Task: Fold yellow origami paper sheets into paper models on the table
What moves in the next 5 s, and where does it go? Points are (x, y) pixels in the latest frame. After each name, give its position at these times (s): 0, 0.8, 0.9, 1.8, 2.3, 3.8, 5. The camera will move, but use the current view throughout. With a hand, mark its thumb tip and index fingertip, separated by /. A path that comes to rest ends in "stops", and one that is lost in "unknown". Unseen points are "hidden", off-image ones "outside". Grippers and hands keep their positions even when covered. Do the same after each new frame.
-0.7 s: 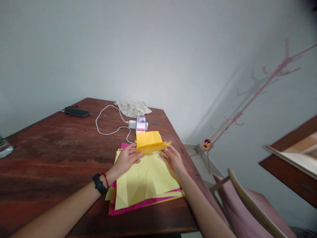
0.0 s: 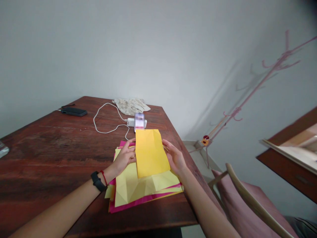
golden yellow origami paper: (151, 154) (149, 154) (149, 153) (148, 154) (148, 156) (145, 149) (141, 152)
left hand: (139, 154)/(137, 140) (140, 148)/(140, 144) (142, 152)/(140, 145) (138, 147)/(137, 149) (136, 143)/(138, 144) (137, 149)/(127, 131) (144, 163)/(141, 170)
right hand: (168, 144)/(163, 142) (163, 149)/(163, 142) (160, 156)/(160, 141) (160, 152)/(163, 141) (162, 149)/(163, 141) (154, 165)/(149, 166) (154, 157)/(153, 151)

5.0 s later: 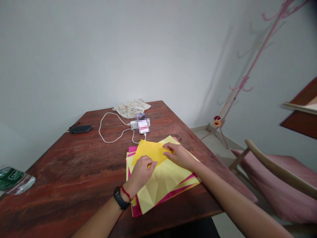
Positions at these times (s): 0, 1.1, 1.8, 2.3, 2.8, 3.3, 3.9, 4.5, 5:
golden yellow origami paper: (150, 153) (154, 154) (157, 153) (156, 153) (156, 154) stops
left hand: (156, 162)/(155, 170) (160, 174)/(151, 154) (151, 176)/(158, 157) (157, 166)/(156, 165) (155, 164)/(154, 163) (152, 161)/(152, 155) (152, 162)/(149, 150) (149, 159)/(152, 149) (151, 163)/(155, 160)
right hand: (165, 154)/(162, 148) (157, 164)/(159, 158) (168, 158)/(161, 150) (168, 159)/(160, 153) (166, 162)/(158, 156) (163, 162)/(157, 157) (160, 166)/(158, 169) (160, 164)/(156, 148) (159, 163)/(156, 156)

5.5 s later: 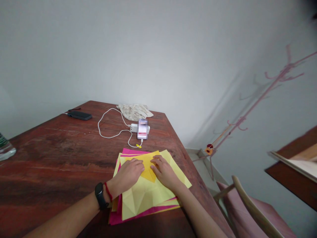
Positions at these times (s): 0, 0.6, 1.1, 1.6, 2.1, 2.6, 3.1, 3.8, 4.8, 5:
golden yellow origami paper: (148, 165) (148, 165) (149, 166) (153, 156) (154, 152) (153, 149) (155, 148) (154, 148) stops
left hand: (142, 169)/(144, 173) (138, 169)/(141, 163) (138, 165)/(140, 155) (138, 153)/(135, 140) (139, 151)/(138, 150) (137, 148)/(136, 152) (140, 149)/(139, 147) (138, 151)/(138, 147) (139, 151)/(134, 151) (138, 150)/(131, 150)
right hand: (153, 166)/(150, 163) (156, 166)/(154, 161) (158, 164)/(157, 163) (163, 158)/(162, 160) (169, 155)/(174, 148) (169, 153)/(166, 154) (171, 157)/(166, 151) (167, 157)/(167, 149) (170, 152)/(170, 154) (171, 152)/(173, 151)

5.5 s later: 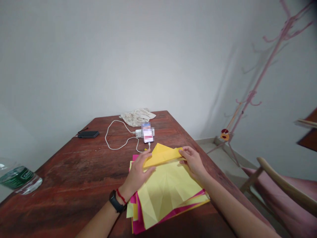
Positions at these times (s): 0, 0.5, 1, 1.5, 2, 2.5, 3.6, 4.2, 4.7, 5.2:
golden yellow origami paper: (160, 155) (160, 157) (160, 156) (158, 156) (158, 152) (158, 152) (161, 158) (159, 161) (159, 165) (158, 168)
left hand: (153, 167)/(152, 156) (153, 168)/(155, 166) (152, 166)/(155, 166) (149, 165)/(154, 161) (145, 155)/(142, 149) (143, 155)/(143, 150) (145, 159)/(150, 156) (149, 164)/(153, 156) (148, 162)/(152, 156) (151, 167)/(156, 154)
right hand: (178, 150)/(181, 151) (176, 152)/(175, 152) (174, 154)/(172, 151) (172, 156)/(172, 155) (174, 153)/(175, 151) (172, 158)/(175, 157) (172, 156)/(174, 152) (173, 157)/(170, 157) (162, 167)/(161, 159) (167, 163)/(162, 160)

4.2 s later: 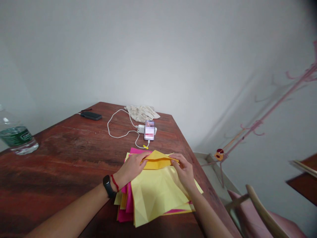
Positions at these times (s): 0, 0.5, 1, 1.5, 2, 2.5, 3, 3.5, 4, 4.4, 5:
golden yellow origami paper: (158, 160) (156, 164) (155, 166) (152, 166) (156, 164) (156, 166) (155, 171) (160, 164) (160, 165) (157, 159) (158, 161)
left hand: (146, 160)/(152, 154) (147, 158)/(152, 154) (149, 164)/(156, 152) (148, 164)/(153, 152) (149, 164)/(155, 156) (153, 162)/(151, 158) (155, 161)/(151, 155) (155, 166)/(155, 156) (154, 173)/(157, 173) (153, 166)/(154, 168) (156, 172)/(156, 175)
right hand: (172, 160)/(170, 159) (159, 166)/(159, 159) (165, 164)/(161, 160) (159, 170)/(156, 162) (166, 165)/(161, 159) (166, 168)/(160, 158) (158, 171)/(158, 164) (164, 164)/(167, 159) (162, 164)/(164, 157) (159, 170)/(157, 159) (158, 172)/(160, 160)

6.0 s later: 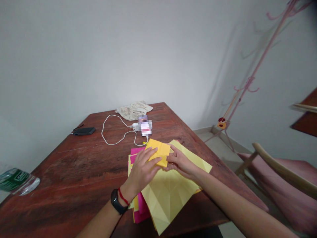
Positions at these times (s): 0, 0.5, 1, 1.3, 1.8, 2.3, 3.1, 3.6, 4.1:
golden yellow origami paper: (159, 152) (158, 162) (159, 167) (159, 167) (159, 169) (161, 171) (164, 174) stops
left hand: (159, 167)/(162, 161) (152, 159)/(152, 150) (157, 163)/(153, 158) (155, 160)/(157, 161) (156, 160)/(155, 163) (159, 164)/(157, 168) (162, 168)/(166, 172) (162, 168)/(165, 172) (159, 166)/(158, 158)
right hand: (164, 159)/(161, 147) (165, 159)/(162, 157) (162, 159)/(160, 160) (160, 164)/(160, 162) (160, 162)/(164, 159) (160, 161)/(162, 159) (160, 162)/(163, 164) (160, 165)/(163, 164) (164, 157)/(165, 163)

